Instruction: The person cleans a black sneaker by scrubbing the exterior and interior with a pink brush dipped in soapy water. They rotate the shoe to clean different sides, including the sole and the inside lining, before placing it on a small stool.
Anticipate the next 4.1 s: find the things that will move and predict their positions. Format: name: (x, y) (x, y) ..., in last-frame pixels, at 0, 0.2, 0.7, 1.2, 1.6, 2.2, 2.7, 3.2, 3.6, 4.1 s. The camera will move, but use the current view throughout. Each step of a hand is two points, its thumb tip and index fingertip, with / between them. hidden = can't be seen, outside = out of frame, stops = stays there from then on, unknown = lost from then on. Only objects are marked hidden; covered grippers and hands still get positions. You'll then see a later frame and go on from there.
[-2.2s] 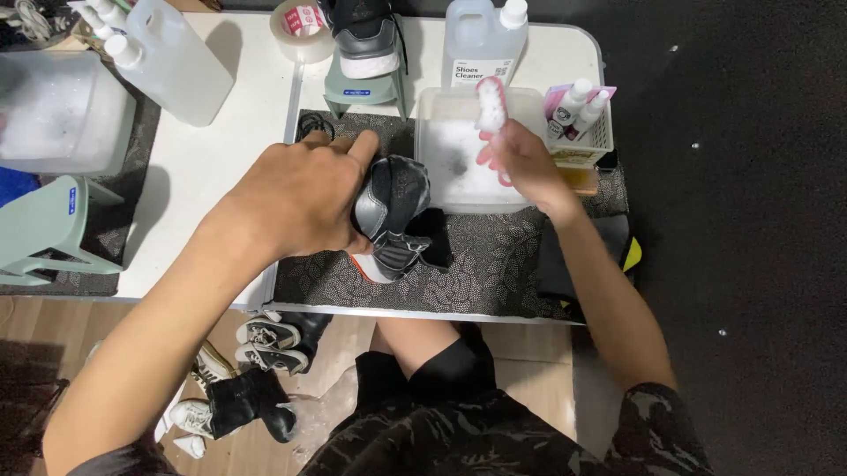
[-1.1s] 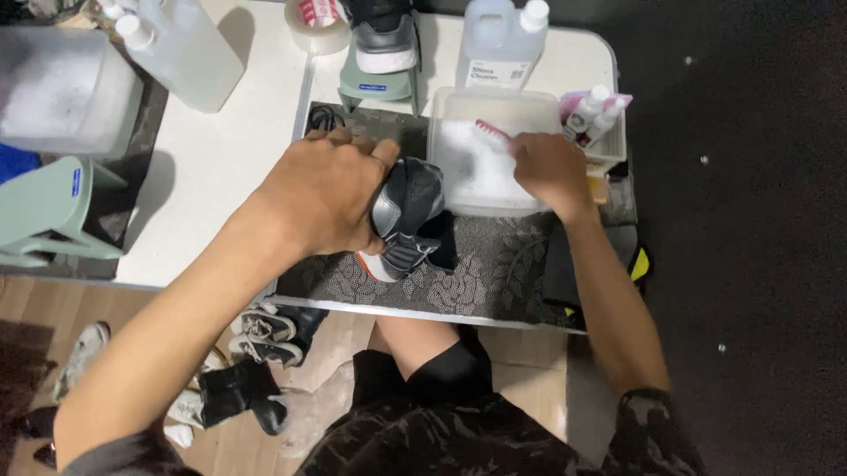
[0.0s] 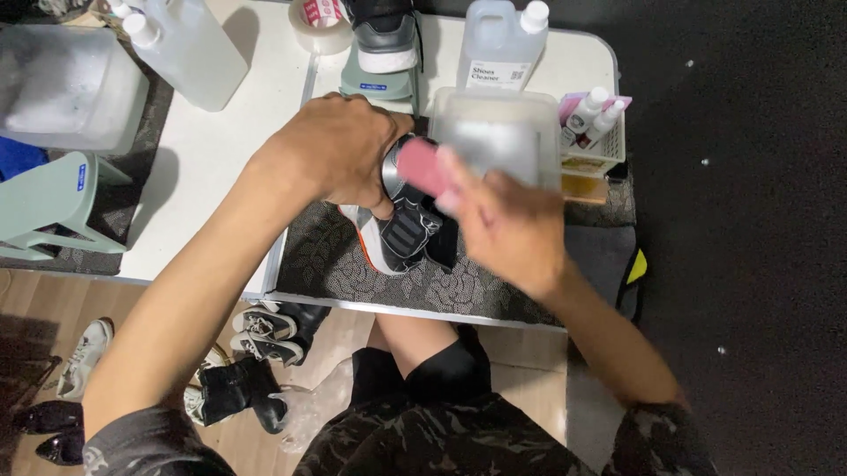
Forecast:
black sneaker with white and orange sole: (402, 212) (400, 210) (391, 213) (387, 213) (393, 211) (395, 218) (387, 220) (380, 211) (366, 206) (364, 210)
pink scrubbing brush: (437, 175) (438, 164) (427, 183) (412, 182) (431, 153) (417, 194) (392, 187) (399, 190) (400, 221) (418, 230)
left hand: (393, 214)/(370, 159) (383, 220)/(390, 138) (386, 208)/(363, 162) (373, 223)/(377, 144) (352, 242)/(400, 153) (405, 230)/(386, 133) (385, 240)/(371, 144) (378, 200)/(393, 166) (336, 221)/(363, 192) (327, 212)/(357, 192)
right hand: (454, 196)/(439, 160) (458, 178)/(452, 145) (434, 199)/(434, 165) (440, 194)/(417, 167) (466, 158)/(437, 140) (427, 182)/(406, 162) (390, 176)/(403, 186) (403, 183)/(410, 181) (404, 215)/(405, 210) (420, 222)/(421, 227)

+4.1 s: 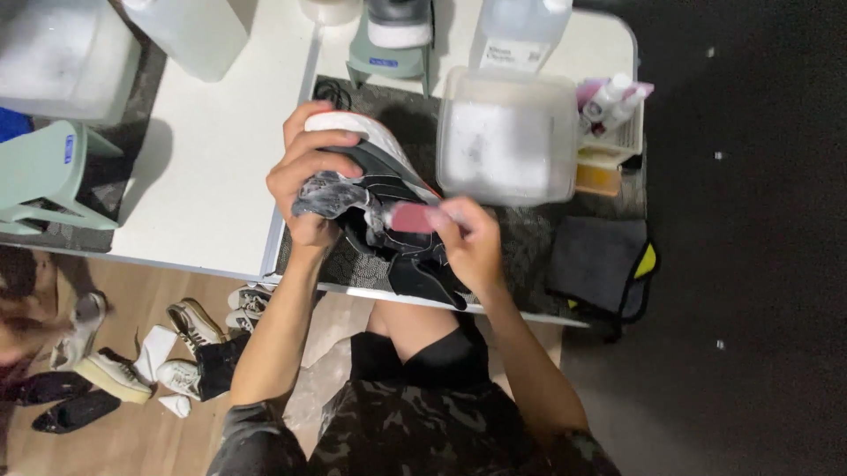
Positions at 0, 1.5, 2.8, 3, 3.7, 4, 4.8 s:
black sneaker with white and orange sole: (371, 201) (380, 205) (393, 199) (390, 213) (405, 254) (410, 255) (416, 257)
pink scrubbing brush: (423, 219) (397, 212) (439, 227) (442, 239) (486, 152) stops
left hand: (331, 204)/(362, 181) (329, 203)/(351, 187) (368, 188)/(385, 162) (346, 192)/(364, 162) (343, 211)/(336, 187) (347, 205)/(336, 172) (422, 220)/(406, 248)
right hand: (426, 211)/(427, 216) (402, 207)/(398, 208) (462, 220)/(454, 219) (462, 236)/(457, 229) (492, 153)/(499, 158) (496, 160)/(493, 159) (492, 160)/(508, 150)

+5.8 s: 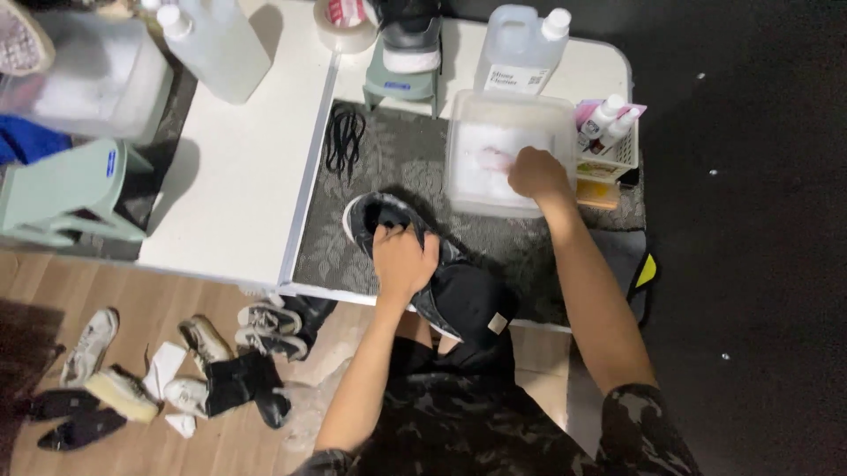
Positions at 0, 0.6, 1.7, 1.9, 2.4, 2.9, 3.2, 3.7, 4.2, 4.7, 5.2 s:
pink scrubbing brush: (503, 161) (494, 184) (501, 163) (497, 170) (503, 170) (503, 167) (501, 166) (500, 165) (505, 145) (520, 127) (523, 127)
right hand: (512, 173)/(522, 174) (505, 193)/(498, 197) (505, 187)/(510, 174) (493, 190)/(499, 173) (501, 193)/(513, 181) (492, 195)/(512, 177) (495, 193)/(510, 178) (502, 188)/(509, 178) (501, 142)/(510, 159) (504, 140)/(503, 149) (521, 141)/(527, 155)

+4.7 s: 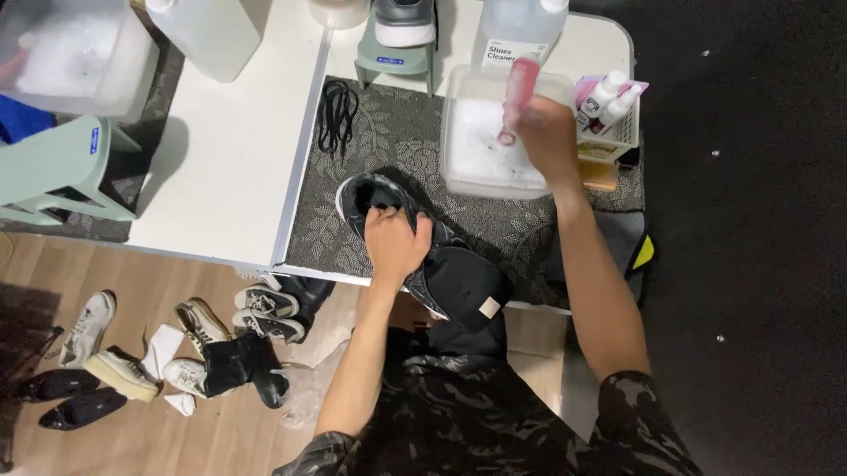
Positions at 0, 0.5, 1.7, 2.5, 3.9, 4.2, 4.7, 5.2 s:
pink scrubbing brush: (517, 99) (520, 101) (508, 133) (509, 127) (505, 129) (518, 124) (484, 173) (436, 223)
left hand: (423, 212)/(415, 230) (422, 210)/(414, 231) (423, 213)/(414, 232) (422, 212)/(414, 231) (419, 212)/(413, 242) (422, 224)/(423, 233) (478, 302)/(488, 279) (418, 224)/(418, 214)
right hand: (501, 113)/(499, 123) (518, 115)/(525, 131) (502, 138)/(507, 122) (489, 114)/(483, 114) (512, 124)/(510, 128) (526, 146)/(522, 122) (490, 191)/(483, 165) (440, 245)/(445, 207)

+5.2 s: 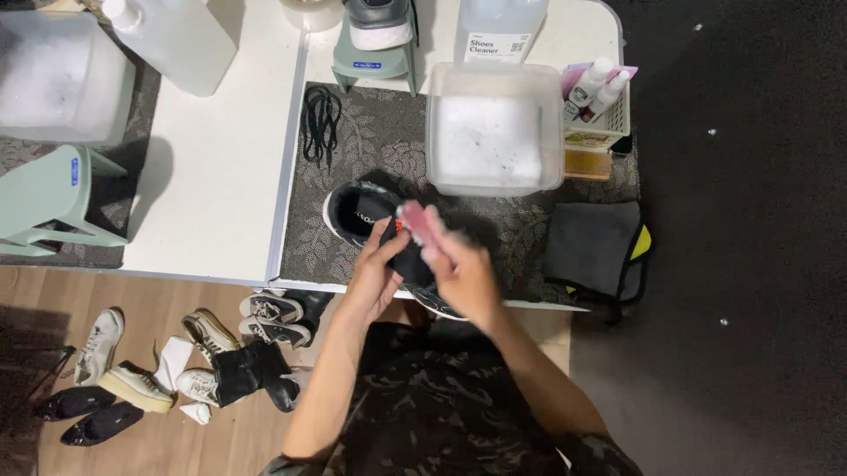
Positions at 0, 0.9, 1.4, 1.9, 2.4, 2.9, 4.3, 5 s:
black sneaker with white and orange sole: (400, 249) (400, 247) (401, 249) (401, 248) (407, 248) (378, 243) (338, 270) (400, 252)
pink scrubbing brush: (423, 230) (408, 248) (453, 233) (424, 214) (491, 203) (449, 231) (362, 210) (411, 243)
left hand: (406, 232)/(406, 220) (361, 214)/(391, 206) (371, 224)/(403, 197) (363, 219)/(406, 200) (437, 250)/(432, 226) (407, 272)/(427, 257) (284, 322)/(276, 291) (328, 210)/(332, 200)
right hand: (429, 252)/(431, 214) (407, 254)/(396, 230) (446, 245)/(451, 234) (430, 231)/(433, 231) (495, 222)/(485, 198) (456, 248)/(441, 249) (366, 225)/(377, 228) (431, 257)/(426, 251)

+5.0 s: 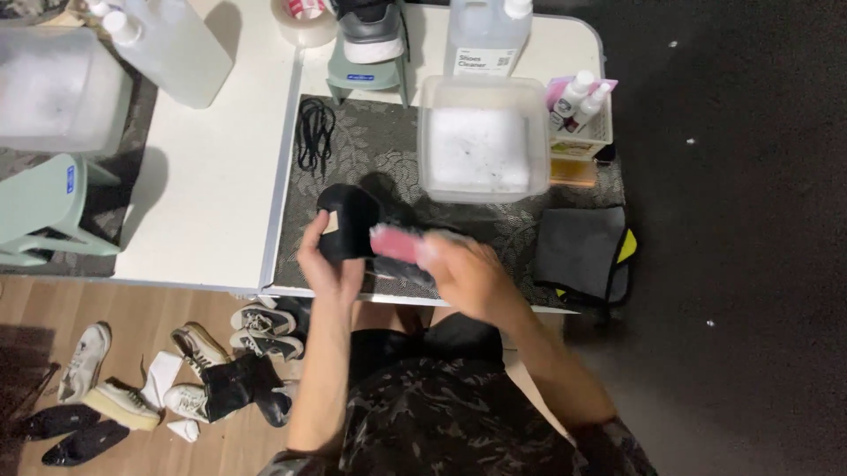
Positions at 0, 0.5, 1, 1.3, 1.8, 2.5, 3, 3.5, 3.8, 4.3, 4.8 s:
black sneaker with white and orange sole: (397, 258) (393, 240) (396, 239) (397, 241) (403, 244) (407, 251) (415, 247) stops
pink scrubbing brush: (408, 247) (351, 203) (350, 206) (366, 212) (369, 168) (370, 180) (392, 205) (371, 179) (344, 190) (344, 187) (367, 187)
left hand: (326, 217)/(330, 207) (286, 200)/(332, 169) (296, 198)/(344, 178) (296, 196)/(348, 178) (299, 198)/(366, 171) (304, 190)/(344, 163) (300, 187)/(349, 155) (328, 185)/(374, 174) (319, 188)/(369, 185) (311, 174)/(366, 176) (304, 186)/(366, 168)
right hand: (428, 260)/(423, 255) (354, 205)/(378, 214) (348, 212)/(371, 217) (375, 184)/(394, 194) (367, 175)/(398, 201) (368, 168)/(395, 204) (421, 197)/(424, 206) (365, 182)/(370, 164) (334, 185)/(323, 164) (341, 175)/(342, 176) (363, 176)/(352, 170)

